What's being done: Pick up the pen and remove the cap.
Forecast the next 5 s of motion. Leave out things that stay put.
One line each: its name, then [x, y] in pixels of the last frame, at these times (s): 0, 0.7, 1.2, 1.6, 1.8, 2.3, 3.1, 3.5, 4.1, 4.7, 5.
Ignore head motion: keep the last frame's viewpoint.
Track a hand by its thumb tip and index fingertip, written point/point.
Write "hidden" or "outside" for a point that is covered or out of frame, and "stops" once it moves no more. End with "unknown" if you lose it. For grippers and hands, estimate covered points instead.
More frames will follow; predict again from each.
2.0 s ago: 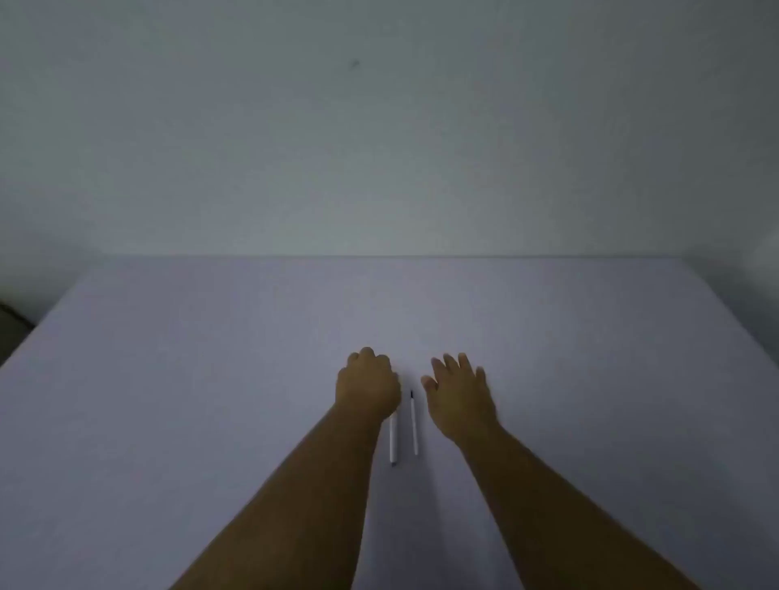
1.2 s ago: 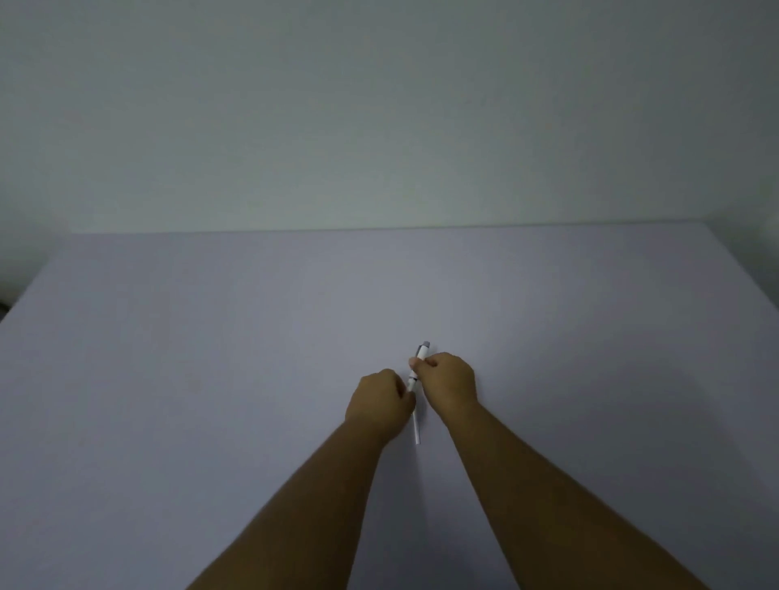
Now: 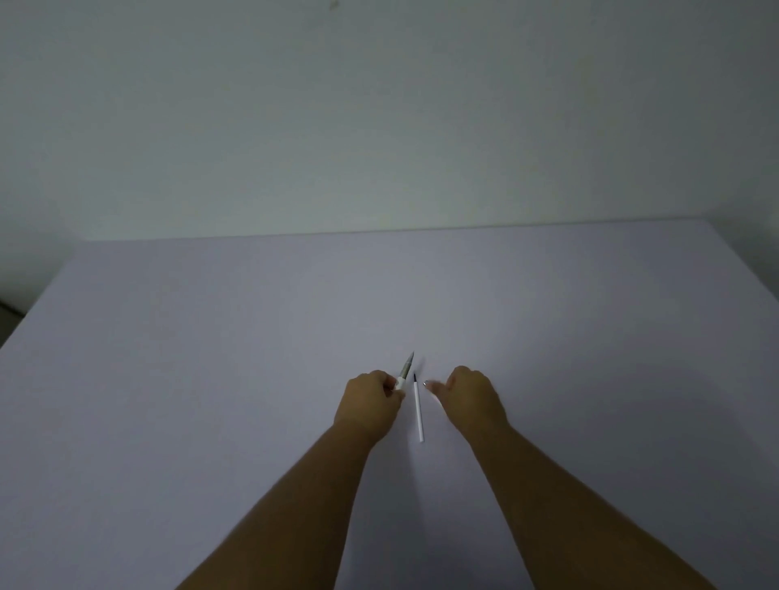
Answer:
white pen barrel: [398, 387] [413, 384] [416, 384] [414, 384] [413, 383] [414, 381] [414, 375] [413, 375] [407, 381] [407, 391] [409, 390]
white pen cap: [425, 384] [439, 401] stops
metal pen tip section: [407, 366] [428, 367] [427, 367] [425, 368] [425, 366] [426, 365] [425, 360] [434, 349] [461, 317] [450, 377] [444, 403]
left hand: [398, 385]/[393, 384] [410, 376]/[410, 381] [412, 375]/[410, 382] [408, 375]/[406, 383] [407, 374]/[405, 380] [409, 373]/[408, 377] [408, 368]/[406, 374] [407, 367]/[405, 372] [406, 377]/[413, 366] [407, 392]/[411, 384] [408, 390]/[412, 382]
right hand: [429, 378]/[449, 391] [420, 357]/[426, 373] [426, 351]/[426, 362] [424, 350]/[430, 366] [428, 349]/[428, 357] [428, 355]/[425, 361] [426, 346]/[425, 356] [433, 343]/[427, 350] [460, 314]/[462, 309] [450, 389]/[451, 400] [444, 392]/[449, 406]

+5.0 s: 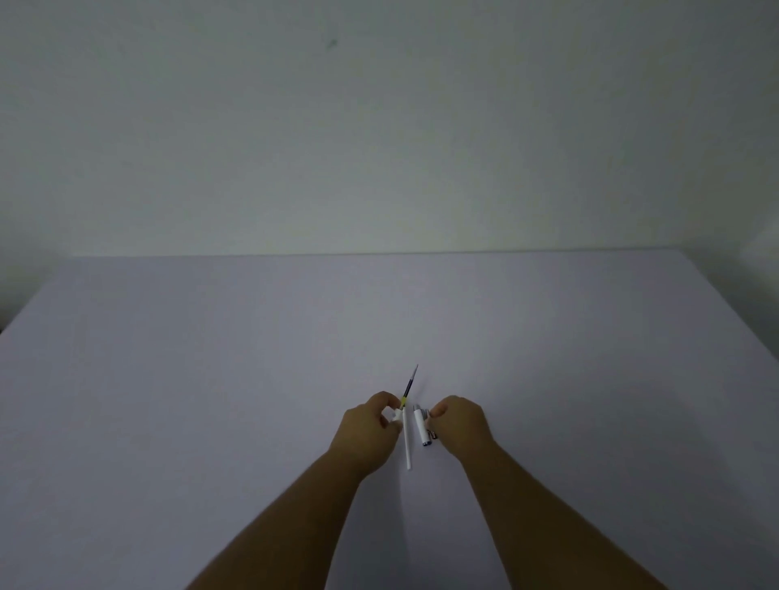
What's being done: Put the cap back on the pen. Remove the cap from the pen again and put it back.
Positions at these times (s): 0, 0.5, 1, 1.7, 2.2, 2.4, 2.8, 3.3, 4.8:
white pen barrel: [397, 416] [407, 415] [399, 419] [393, 420] [371, 419] [367, 424] [384, 423] [399, 421] [400, 418]
metal pen tip section: [432, 429] [434, 424] [434, 424] [434, 424] [434, 424] [434, 424] [434, 424] [434, 424] [428, 362]
white pen refill: [407, 437] [407, 437] [407, 437] [407, 437] [405, 434] [389, 427] [407, 381] [415, 397] [409, 404]
clear refill with dark ink: [407, 393] [418, 393] [453, 414] [442, 430] stops
left hand: [396, 416]/[400, 407] [408, 415]/[410, 403] [399, 420]/[393, 403] [395, 416]/[391, 422] [373, 413]/[370, 425] [369, 419]/[365, 434] [387, 421]/[383, 423] [404, 415]/[401, 416] [405, 413]/[405, 398]
right hand: [432, 418]/[437, 433] [428, 389]/[423, 392] [454, 399]/[456, 419] [452, 410]/[460, 427] [404, 416]/[408, 413] [403, 427]/[403, 426] [413, 372]/[408, 382] [425, 365]/[423, 376] [431, 356]/[431, 360]

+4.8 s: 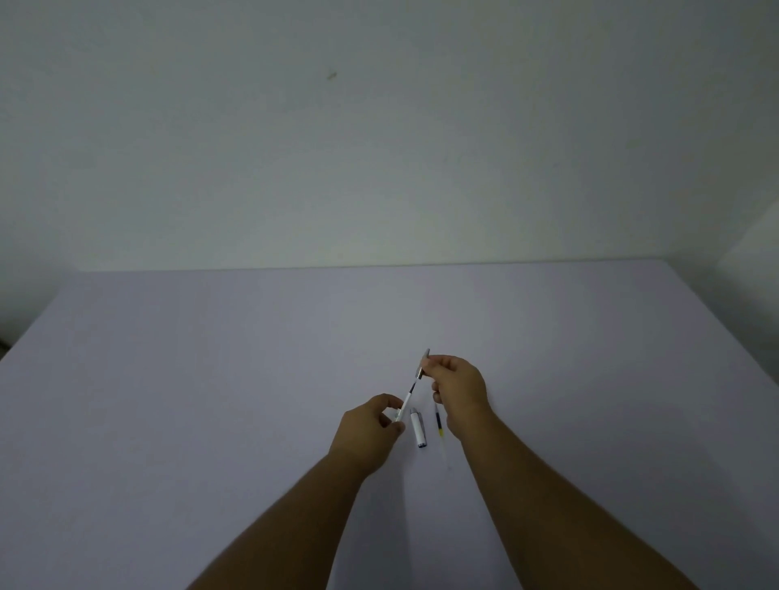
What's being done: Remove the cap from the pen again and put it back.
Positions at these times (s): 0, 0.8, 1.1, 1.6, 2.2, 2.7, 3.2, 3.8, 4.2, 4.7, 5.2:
white pen barrel: [397, 420] [404, 409] [405, 401] [411, 405] [415, 407] [410, 406] [409, 404] [411, 407] [407, 404] [388, 423] [382, 429]
white pen cap: [419, 429] [419, 429] [419, 429] [419, 429] [419, 429] [419, 429] [419, 429] [419, 429] [419, 429] [419, 429] [412, 407]
metal pen tip section: [422, 365] [414, 386] [416, 380] [419, 390] [425, 393] [422, 392] [419, 390] [420, 391] [418, 385] [396, 388] [391, 392]
left hand: [401, 415]/[401, 400] [408, 406]/[404, 404] [408, 398]/[406, 397] [412, 403]/[411, 403] [419, 407]/[417, 409] [414, 405]/[410, 403] [413, 404]/[407, 403] [417, 409]/[409, 409] [413, 404]/[406, 403] [400, 412]/[390, 415] [396, 417]/[385, 420]
right hand: [425, 360]/[425, 364] [406, 378]/[407, 385] [412, 365]/[412, 371] [413, 371]/[418, 380] [413, 367]/[424, 390] [415, 375]/[417, 383] [412, 370]/[415, 382] [415, 375]/[420, 383] [411, 372]/[413, 379] [425, 383]/[427, 392] [415, 405]/[419, 402]

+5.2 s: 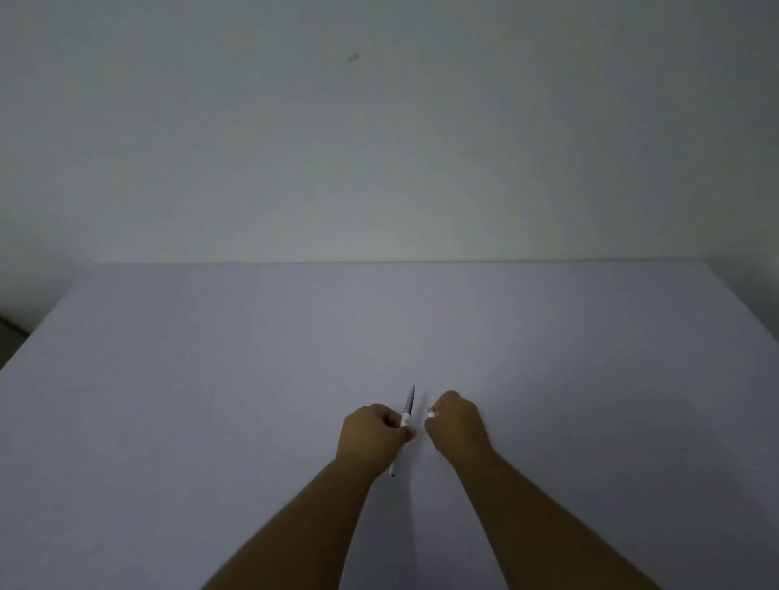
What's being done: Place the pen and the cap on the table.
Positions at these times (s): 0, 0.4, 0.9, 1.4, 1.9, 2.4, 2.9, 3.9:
white pen barrel: [400, 439] [410, 442] [413, 450] [417, 456] [411, 460] stops
white pen cap: [431, 415] [442, 368] [430, 396] [433, 405] [419, 412] stops
clear refill with dark ink: [462, 443] [462, 443] [462, 443] [462, 443] [453, 437] [445, 432] [439, 439] [437, 441]
left hand: [415, 428]/[404, 431] [424, 429]/[415, 429] [428, 431]/[421, 434] [431, 437]/[424, 436] [425, 441]/[416, 443] [421, 442]/[412, 442] stops
right hand: [435, 413]/[438, 410] [449, 362]/[446, 353] [435, 389]/[430, 379] [440, 398]/[433, 389] [463, 415]/[456, 409] [448, 428]/[446, 422] [443, 428]/[440, 419] [439, 428]/[439, 420]

